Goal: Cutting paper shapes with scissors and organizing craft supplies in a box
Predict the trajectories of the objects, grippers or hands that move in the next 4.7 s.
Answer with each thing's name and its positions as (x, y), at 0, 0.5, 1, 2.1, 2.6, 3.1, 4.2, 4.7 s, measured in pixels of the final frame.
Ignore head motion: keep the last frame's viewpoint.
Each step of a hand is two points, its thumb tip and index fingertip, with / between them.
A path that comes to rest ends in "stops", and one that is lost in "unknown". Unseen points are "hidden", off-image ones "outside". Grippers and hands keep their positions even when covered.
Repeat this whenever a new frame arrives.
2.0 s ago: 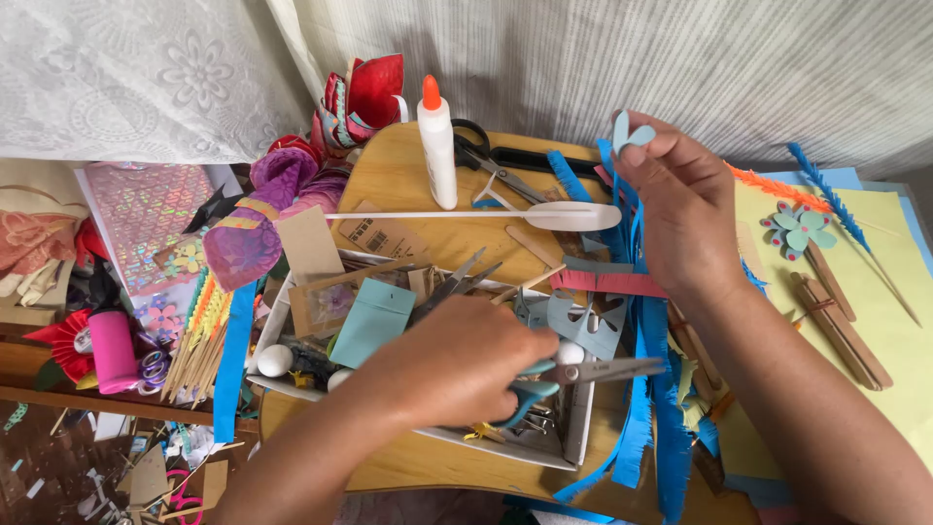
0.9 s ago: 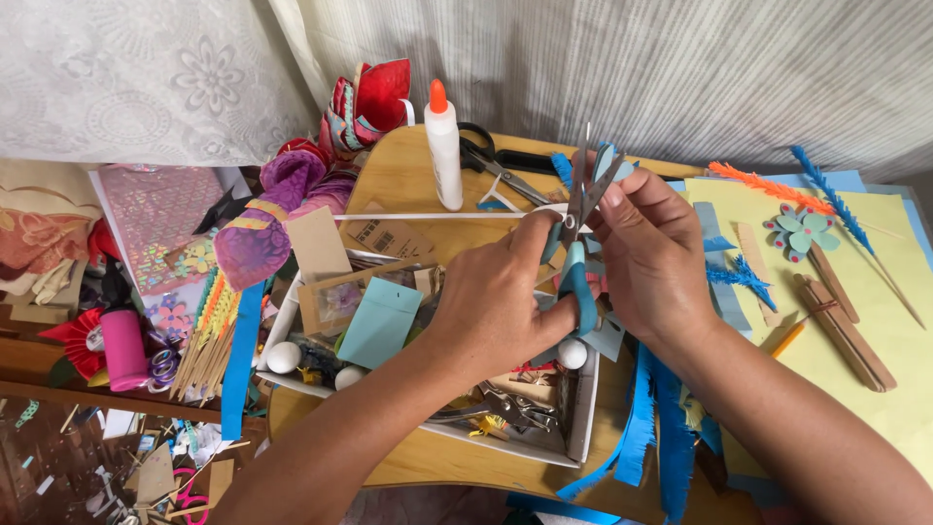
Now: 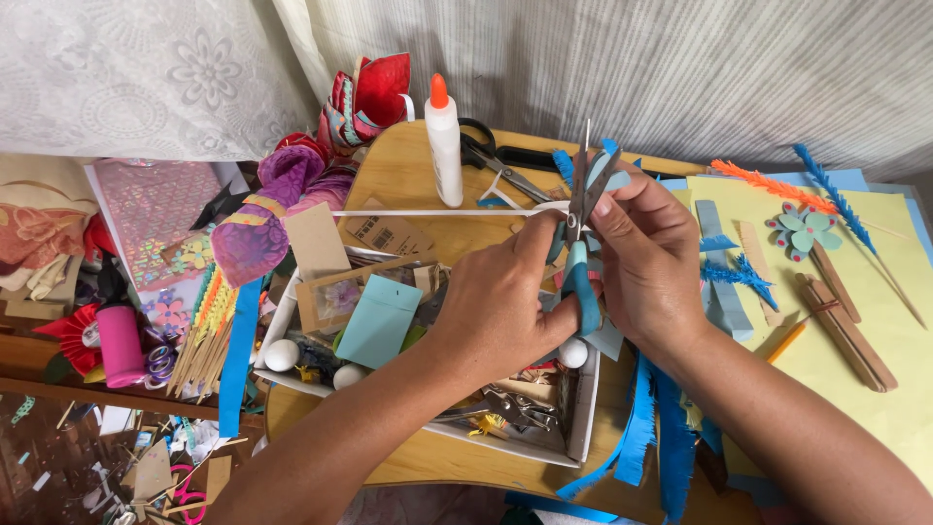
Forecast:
teal-handled scissors: (574, 229) (574, 229) (571, 232) (524, 178) (476, 143) (502, 152) (575, 226) (577, 227)
small light blue paper heart cutout: (609, 178) (609, 179) (605, 183) (595, 191) (548, 219) (543, 232) (622, 171) (620, 173)
left hand: (575, 289)/(560, 216) (571, 287)/(556, 224) (568, 288)/(553, 234) (563, 240)/(529, 189) (526, 211)/(502, 168) (532, 221)/(508, 173) (571, 288)/(579, 219) (571, 295)/(580, 225)
right hand: (597, 204)/(604, 200) (595, 203)/(601, 204) (589, 206)/(596, 210) (597, 213)/(603, 215) (551, 234)/(553, 229) (550, 238)/(553, 236) (619, 186)/(624, 188) (618, 188)/(621, 187)

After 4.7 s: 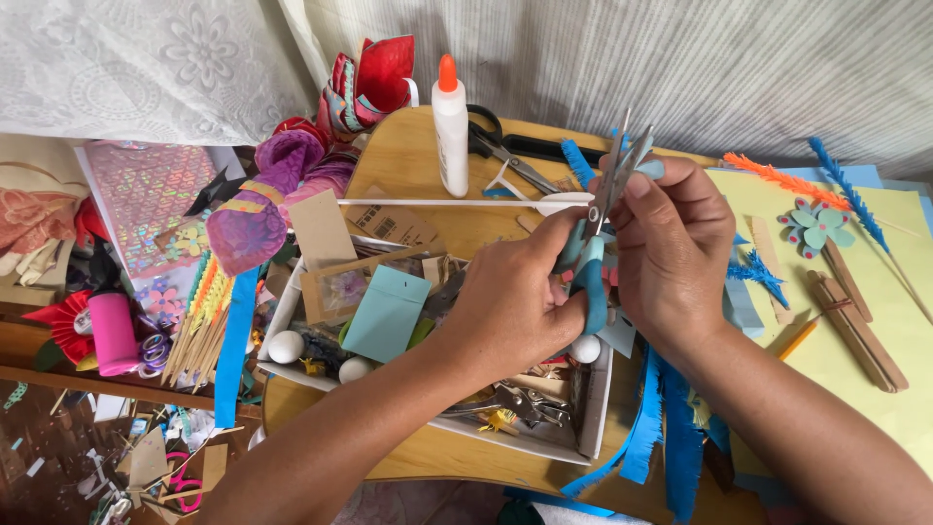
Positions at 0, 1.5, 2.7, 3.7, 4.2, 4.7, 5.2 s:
teal-handled scissors: (593, 222) (592, 228) (591, 228) (498, 139) (506, 143) (592, 230) (586, 224)
small light blue paper heart cutout: (641, 166) (641, 163) (638, 164) (550, 235) (590, 185) (639, 158) (624, 166)
left hand: (586, 293)/(597, 220) (587, 295)/(594, 240) (575, 294)/(592, 253) (546, 215)/(523, 166) (559, 219)/(534, 184) (582, 300)/(574, 253) (584, 291)/(565, 253)
right hand: (638, 182)/(641, 180) (634, 179)/(640, 181) (630, 181)/(634, 185) (563, 232)/(551, 225) (600, 189)/(594, 189) (649, 166)/(645, 174) (635, 172)/(632, 178)

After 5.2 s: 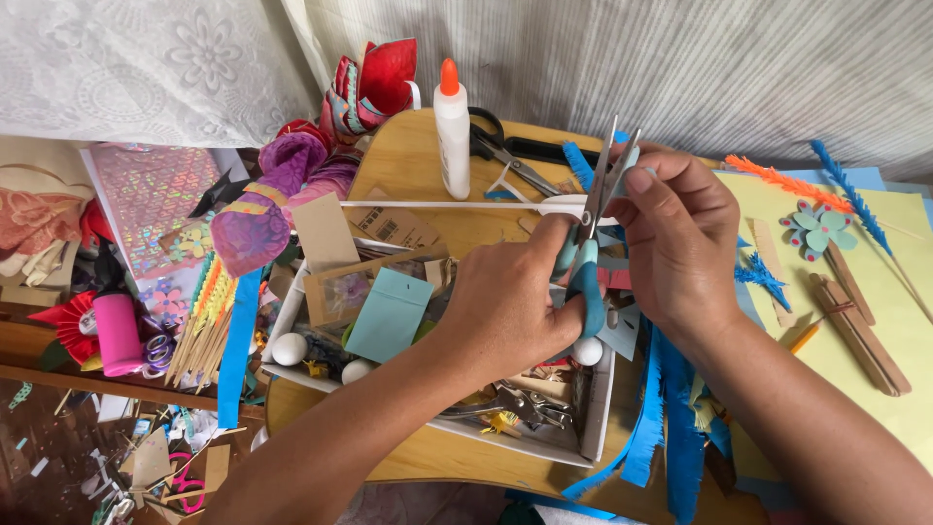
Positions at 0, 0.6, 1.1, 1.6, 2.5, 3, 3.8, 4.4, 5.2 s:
teal-handled scissors: (588, 226) (589, 231) (589, 231) (590, 233) (513, 160) (500, 144) (514, 146) (525, 155) (516, 147)
small light blue paper heart cutout: (625, 169) (625, 176) (626, 176) (627, 180) (593, 199) (560, 236) (565, 227) (570, 219) (562, 210)
left hand: (586, 293)/(567, 255) (583, 302)/(566, 266) (582, 300)/(566, 263) (587, 295)/(569, 261) (567, 232)/(542, 187) (543, 220)/(522, 172) (550, 221)/(529, 171) (552, 223)/(537, 169) (541, 217)/(526, 168)
right hand: (637, 175)/(634, 181) (638, 177)/(632, 186) (631, 178)/(624, 189) (629, 180)/(627, 188) (605, 200)/(597, 204) (574, 224)/(561, 221) (565, 235)/(570, 219) (573, 229)/(575, 212) (570, 225)/(588, 175)

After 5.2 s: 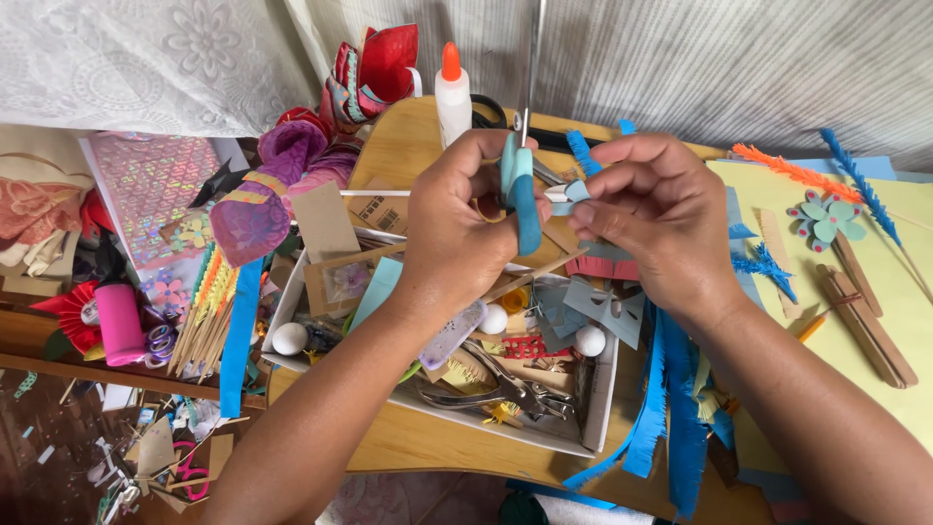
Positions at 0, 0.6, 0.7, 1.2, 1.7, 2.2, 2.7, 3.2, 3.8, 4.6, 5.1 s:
teal-handled scissors: (522, 131) (507, 125) (507, 125) (508, 125) (519, 125) (511, 120) (593, 214) stops
small light blue paper heart cutout: (569, 197) (566, 186) (567, 186) (568, 195) (562, 230) (585, 188) (656, 150) (646, 156) (640, 160) (648, 150) (641, 158)
left hand: (547, 204)/(532, 153) (549, 207)/(529, 153) (548, 207)/(529, 153) (546, 203)/(526, 153) (548, 206)/(534, 157) (559, 188)/(534, 144) (604, 275)/(589, 188) (592, 279)/(596, 199) (597, 277)/(595, 212) (599, 288)/(596, 215) (595, 286)/(592, 223)
right hand: (577, 212)/(596, 161) (589, 195)/(596, 169) (598, 192)/(595, 172) (578, 214)/(588, 176) (592, 207)/(561, 204) (585, 202)/(588, 203) (647, 168)/(653, 173) (641, 177)/(638, 176) (633, 176)/(635, 173) (643, 168)/(647, 178) (633, 176)/(632, 173)

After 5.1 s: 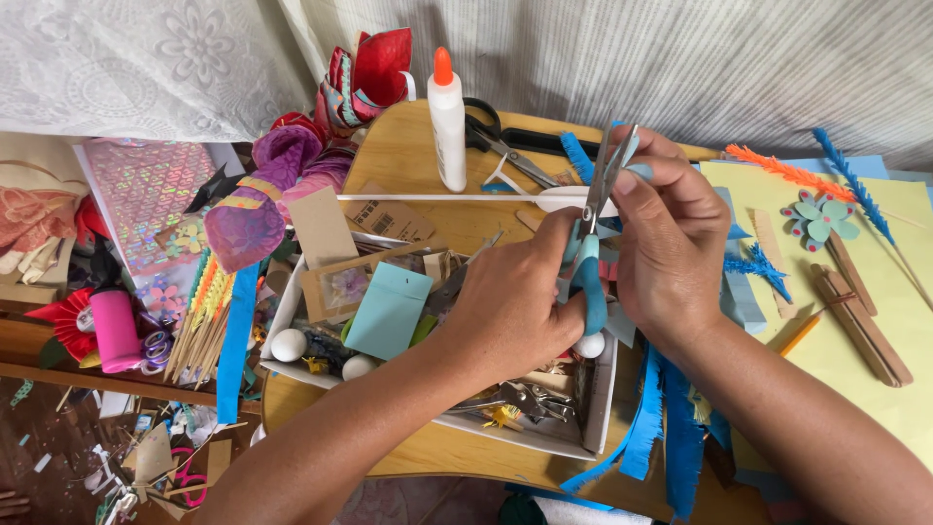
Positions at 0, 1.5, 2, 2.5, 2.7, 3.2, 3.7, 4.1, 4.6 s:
teal-handled scissors: (589, 220) (585, 213) (590, 220) (592, 221) (580, 211) (477, 135) stops
small light blue paper heart cutout: (630, 160) (633, 156) (627, 162) (628, 159) (623, 161) (566, 211) (553, 223) (553, 209) (558, 190)
left hand: (587, 287)/(583, 225) (585, 285)/(586, 229) (583, 289)/(584, 234) (581, 293)/(583, 258) (611, 278)/(592, 235) (548, 200)/(519, 162) (540, 202)/(515, 158) (534, 193)/(506, 151) (536, 196)/(505, 149)
right hand: (622, 178)/(621, 175) (629, 173)/(632, 177) (620, 179)/(625, 177) (621, 175)/(627, 171) (620, 179)/(628, 179) (567, 227)/(569, 228) (606, 194)/(556, 220) (544, 234)/(557, 245) (565, 211)/(566, 196)

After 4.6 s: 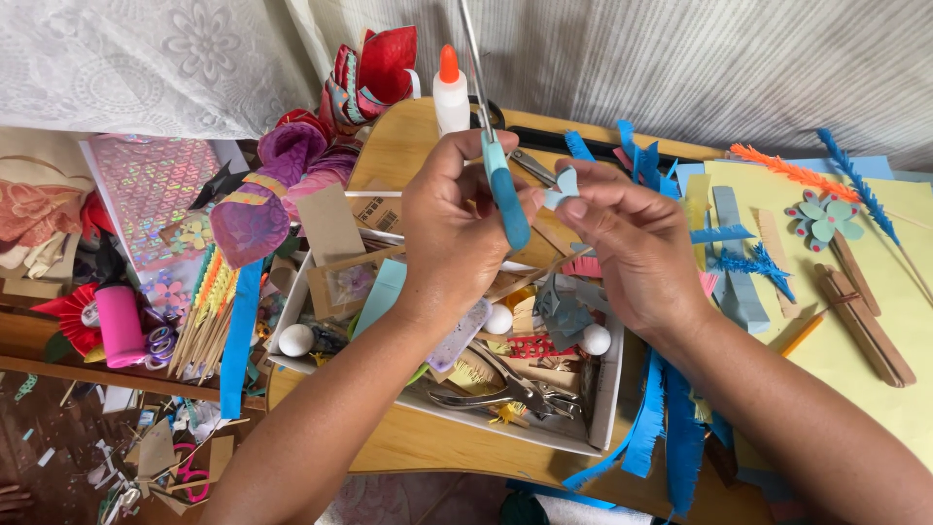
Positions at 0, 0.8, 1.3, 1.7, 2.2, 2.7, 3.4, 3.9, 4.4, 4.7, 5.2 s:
teal-handled scissors: (487, 128) (515, 144) (536, 207) (538, 209) (541, 209) (541, 213) (543, 212) stops
small light blue paper heart cutout: (563, 188) (623, 151) (617, 157) (607, 168) (601, 172) (610, 170) (609, 168) (610, 161) (604, 174) (598, 173) (598, 161)
left hand: (541, 194)/(510, 147) (540, 220)/(520, 157) (505, 256)/(523, 204) (511, 255)/(524, 197) (503, 256)/(523, 195) (500, 260)/(525, 200) (500, 258)/(531, 207) (495, 259)/(533, 203) stops
right hand: (570, 209)/(571, 195) (632, 168)/(637, 165) (620, 172)/(622, 161) (608, 182)/(604, 167) (605, 188)/(604, 171) (617, 183)/(617, 166) (614, 181)/(613, 166) (616, 177)/(624, 168) (608, 190)/(611, 173) (606, 191)/(607, 178) (612, 179)/(619, 176)

